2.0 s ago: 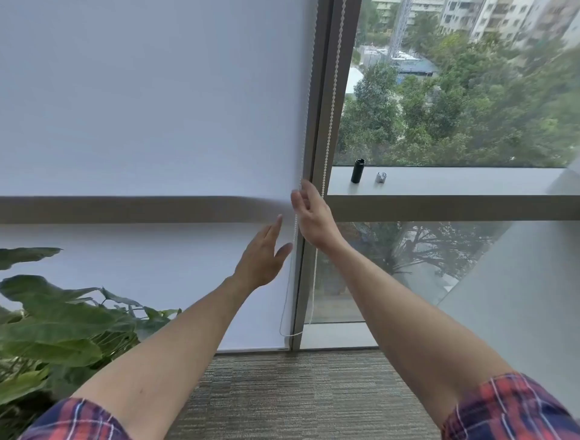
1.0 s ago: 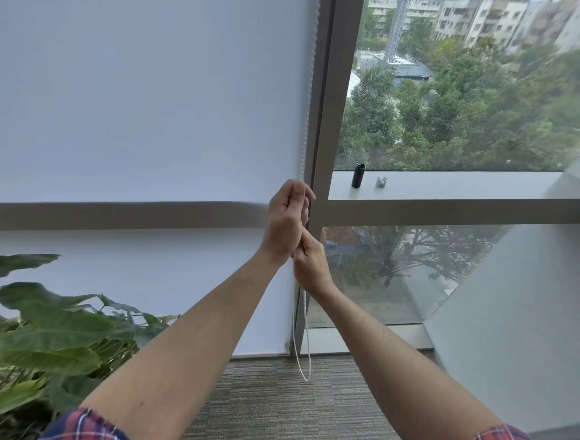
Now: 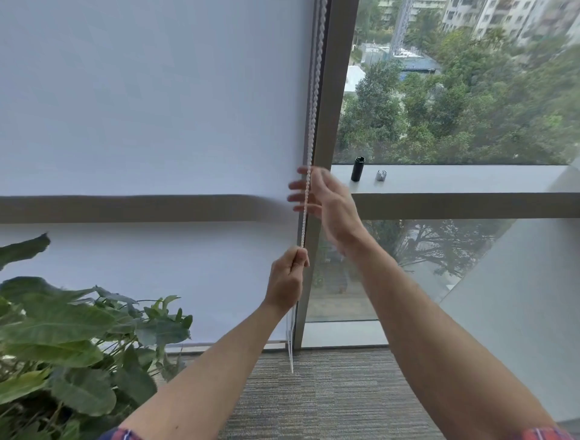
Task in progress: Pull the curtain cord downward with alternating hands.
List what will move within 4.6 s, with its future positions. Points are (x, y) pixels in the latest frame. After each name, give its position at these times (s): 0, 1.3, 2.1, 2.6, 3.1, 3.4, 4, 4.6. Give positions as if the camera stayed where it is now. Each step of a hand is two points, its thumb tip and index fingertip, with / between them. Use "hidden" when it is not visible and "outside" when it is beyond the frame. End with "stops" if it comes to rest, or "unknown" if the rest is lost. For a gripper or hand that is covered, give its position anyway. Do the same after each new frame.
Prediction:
white beaded curtain cord: (304, 222) (313, 200) (301, 215) (301, 234) (312, 191) (313, 191) (311, 191) (315, 201)
wide white roller blind: (152, 168) (160, 168) (158, 171) (162, 175) (159, 173) (154, 172) (161, 166) (155, 160)
left hand: (301, 251)/(305, 267) (306, 125)/(341, 153) (298, 221)/(303, 250) (300, 244)/(310, 267) (293, 258)/(306, 276) (272, 185)/(301, 192) (309, 192)/(315, 220) (315, 221)/(317, 246)
right hand: (313, 175)/(297, 174) (303, 211)/(303, 232) (291, 272)/(285, 273) (309, 155)/(293, 178) (313, 189)/(304, 215) (310, 191)/(303, 214) (298, 259)/(300, 274) (322, 111)/(288, 125)

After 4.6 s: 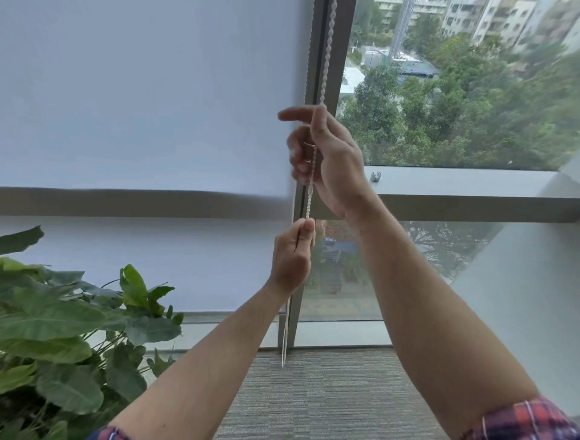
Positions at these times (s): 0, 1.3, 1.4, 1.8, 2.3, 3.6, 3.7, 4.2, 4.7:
white beaded curtain cord: (309, 200) (311, 200) (314, 200) (311, 173) (315, 178) (313, 180) (313, 168) (315, 177) (310, 214)
wide white roller blind: (150, 154) (157, 148) (160, 148) (157, 140) (150, 140) (148, 124) (148, 117) (141, 110) (141, 112)
left hand: (308, 219)/(309, 244) (316, 128)/(330, 150) (320, 143)/(327, 166) (314, 164)/(320, 182) (315, 196)/(320, 214) (316, 140)/(333, 176) (315, 158)/(327, 192) (319, 187)/(328, 217) (314, 245)/(318, 271)
right hand: (316, 110)/(283, 123) (300, 224)/(296, 248) (299, 231)/(294, 254) (318, 218)/(292, 232) (337, 77)/(303, 91) (300, 233)/(295, 251) (302, 242)/(298, 261) (343, 126)/(308, 135) (323, 116)/(312, 151)

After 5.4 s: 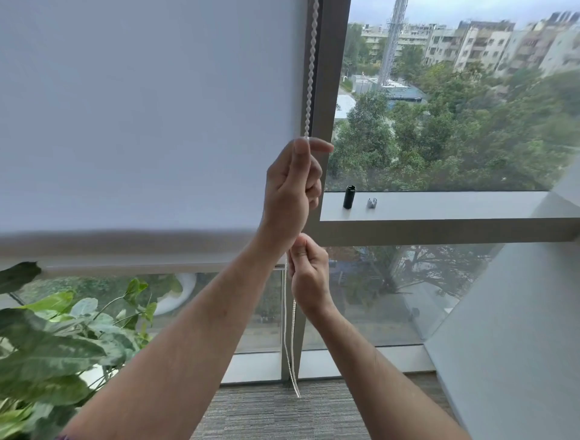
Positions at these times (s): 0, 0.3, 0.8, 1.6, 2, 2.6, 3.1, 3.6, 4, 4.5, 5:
white beaded curtain cord: (299, 218) (308, 195) (308, 218) (310, 187) (298, 233) (305, 181) (301, 178) (302, 134) (318, 98) (310, 103) (300, 60)
wide white roller blind: (150, 136) (152, 125) (160, 124) (159, 108) (158, 93) (133, 41) outside outside outside outside outside
left hand: (297, 139)/(325, 155) (309, 197)/(321, 222) (307, 238)/(316, 260) (274, 208)/(295, 211) (299, 129)/(324, 150) (304, 204)/(313, 221) (302, 211)/(311, 235) (275, 75)/(305, 82) (327, 33)/(347, 83) (310, 150)/(324, 181) (272, 78)/(317, 86)
right hand: (293, 234)/(291, 261) (295, 270)/(294, 290) (330, 159)/(301, 163) (307, 186)/(295, 211) (293, 245)/(289, 269) (322, 169)/(303, 161) (308, 29)/(288, 61) (297, 149)/(288, 182) (306, 176)/(295, 203) outside outside

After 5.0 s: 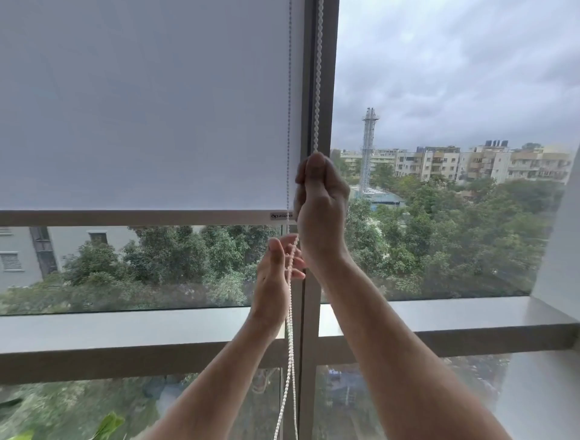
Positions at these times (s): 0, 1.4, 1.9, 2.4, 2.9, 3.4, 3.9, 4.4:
white beaded curtain cord: (297, 236) (312, 183) (307, 159) (307, 117) (313, 118) (318, 54) (329, 75) (318, 32)
wide white roller blind: (149, 111) (135, 20) outside outside outside outside outside outside
left hand: (277, 240)/(309, 240) (317, 201)/(334, 224) (282, 117)/(303, 131) (304, 71)/(321, 103) (312, 158)/(328, 186) (273, 127)/(305, 161) outside (316, 48)/(342, 68)
right hand: (314, 158)/(297, 181) (316, 75)/(296, 89) (299, 183)/(291, 203) (305, 176)/(289, 202) outside (314, 74)/(297, 97) (312, 109)/(302, 137) outside/(312, 18)

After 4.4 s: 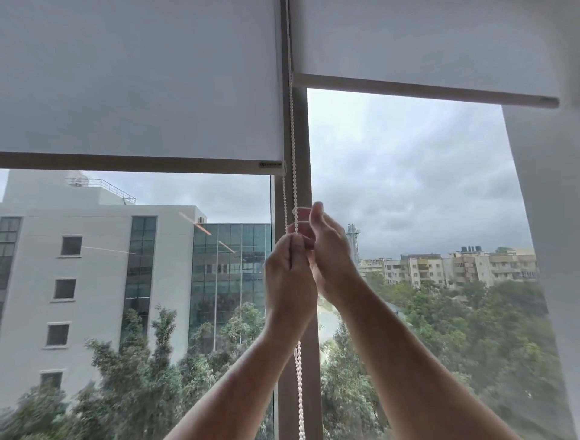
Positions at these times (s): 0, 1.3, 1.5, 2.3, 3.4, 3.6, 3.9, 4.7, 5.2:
white beaded curtain cord: (295, 227) (292, 203) (296, 169) (291, 192) (307, 172) (309, 173) (293, 168) (290, 169) (297, 140)
wide white roller blind: (140, 85) (120, 14) (120, 0) outside outside outside outside outside outside
left hand: (295, 236)/(317, 250) (291, 129)/(314, 145) (294, 148)/(315, 168) (257, 164)/(281, 185) (305, 191)/(320, 209) (305, 195)/(321, 216) (286, 184)/(309, 208) (282, 93)/(304, 105) (297, 152)/(317, 171)
right hand: (314, 203)/(290, 214) (287, 229)/(273, 253) (315, 186)/(278, 199) (292, 133)/(272, 123) (323, 106)/(299, 125) (308, 110)/(288, 108) (296, 123)/(276, 105) (293, 189)/(276, 214) (313, 68)/(289, 91)

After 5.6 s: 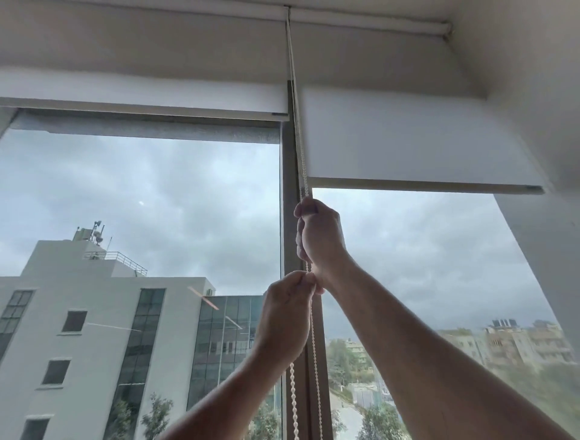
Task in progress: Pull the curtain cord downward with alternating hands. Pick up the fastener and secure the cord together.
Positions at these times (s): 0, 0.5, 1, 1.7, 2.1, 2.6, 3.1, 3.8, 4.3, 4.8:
white beaded curtain cord: (308, 263) (298, 255) (297, 220) (294, 254) (301, 223) (293, 213) (286, 243) (296, 372) outside outside
wide white roller blind: (143, 62) (150, 53) (148, 49) (114, 35) (133, 40) (132, 33) (154, 69) hidden hidden hidden
left hand: (312, 270)/(324, 298) (296, 191)/(304, 209) (292, 226)/(312, 235) (298, 274)/(314, 295) (267, 252)/(284, 272) (291, 214)/(304, 229) (286, 244)/(298, 257) (302, 380)/(309, 392) outside outside
right hand: (310, 226)/(295, 218) (290, 283)/(286, 299) (326, 267)/(301, 299) (300, 221)/(285, 209) (303, 235)/(289, 236) (289, 266)/(286, 295) (278, 304)/(274, 321) (292, 424)/(278, 420) outside outside

